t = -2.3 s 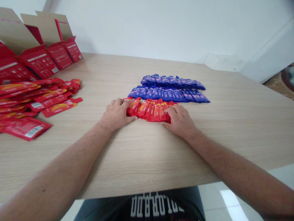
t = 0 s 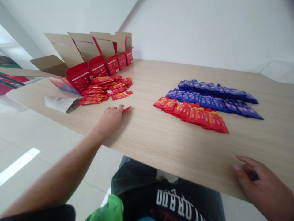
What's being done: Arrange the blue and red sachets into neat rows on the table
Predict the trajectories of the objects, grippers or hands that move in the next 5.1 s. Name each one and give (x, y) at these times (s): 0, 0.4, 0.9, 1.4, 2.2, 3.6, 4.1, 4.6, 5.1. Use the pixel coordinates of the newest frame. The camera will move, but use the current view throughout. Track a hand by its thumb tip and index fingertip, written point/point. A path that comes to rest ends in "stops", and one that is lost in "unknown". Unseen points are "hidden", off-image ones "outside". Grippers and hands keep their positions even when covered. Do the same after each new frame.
red sachet: (125, 110) (168, 133) (253, 137) (246, 129) (231, 124) (227, 124) stops
red sachet: (120, 95) (120, 95) (120, 95) (120, 95) (120, 95) (120, 95) (125, 94) (144, 111) (207, 132)
left hand: (119, 114)/(121, 110) (170, 132)/(165, 127) (184, 146)/(181, 137) (157, 135)/(153, 133) (157, 135)/(153, 134) (116, 102)/(116, 99) (127, 100)/(121, 94) (143, 113)/(138, 114) (195, 144)/(189, 136)
right hand: (233, 164)/(235, 158) (208, 164)/(203, 151) (250, 140)/(249, 149) (245, 128)/(249, 133) (231, 124)/(230, 125) unknown

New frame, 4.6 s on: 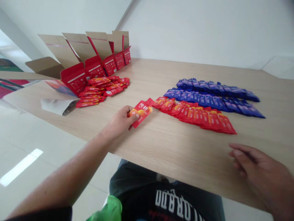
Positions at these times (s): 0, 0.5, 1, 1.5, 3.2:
red sachet: (141, 113) (210, 136) (260, 130) (238, 125) hidden
left hand: (141, 115)/(136, 115) (193, 146)/(187, 138) (164, 137)/(158, 133) (164, 139)/(159, 135) (89, 103)/(90, 98)

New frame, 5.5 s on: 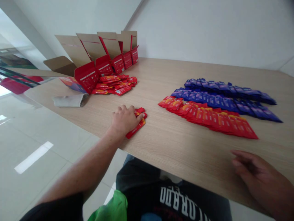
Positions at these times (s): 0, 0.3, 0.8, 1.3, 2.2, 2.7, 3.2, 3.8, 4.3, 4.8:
small stack of red sachets: (137, 121) (158, 132) (156, 130) (159, 129) (162, 134) (161, 138) (159, 133) (158, 131) stops
red sachet: hidden hidden hidden (157, 120) (158, 118) (157, 119) (267, 124) (276, 132) (267, 129) (292, 128)
left hand: (143, 114)/(132, 111) (165, 121)/(155, 114) (155, 123)/(150, 108) (159, 131)/(157, 118) (159, 133)/(161, 122) (156, 136)/(159, 128) (158, 133)/(157, 120) (158, 132)/(152, 121) stops
right hand: (233, 159)/(232, 154) (190, 159)/(185, 146) (171, 150)/(166, 137) (166, 137)/(167, 127) (157, 115)/(159, 118) (158, 118)/(160, 113) (262, 119)/(263, 113) (268, 129)/(266, 123) (264, 130)/(265, 131) (286, 128)/(291, 132)

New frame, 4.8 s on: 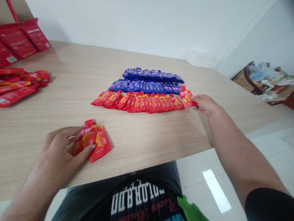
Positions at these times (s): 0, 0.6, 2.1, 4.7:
red sachet: (187, 98) (183, 103) (171, 106) hidden
left hand: (92, 142)/(82, 132) (92, 142)/(82, 132) (91, 153)/(85, 133) (90, 152)/(90, 143)
right hand: (188, 98)/(190, 100) (184, 103)/(186, 106) (153, 134)/(150, 126) (162, 131)/(159, 126)

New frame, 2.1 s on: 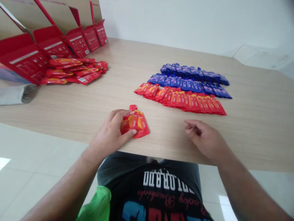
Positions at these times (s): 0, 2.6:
left hand: (135, 129)/(132, 113) (133, 128)/(133, 122)
right hand: (188, 130)/(185, 122) (200, 129)/(194, 124)

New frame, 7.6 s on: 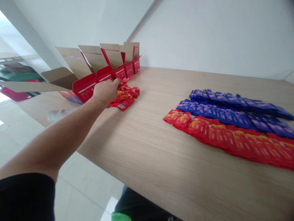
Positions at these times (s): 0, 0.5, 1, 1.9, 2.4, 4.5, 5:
handful of red sachets: (120, 84) (153, 144) (156, 137) (137, 123) (138, 122) hidden hidden
left hand: (117, 88)/(119, 84) (143, 148)/(149, 139) (149, 146)/(150, 133) (130, 130)/(130, 123) (130, 127)/(130, 117) unknown

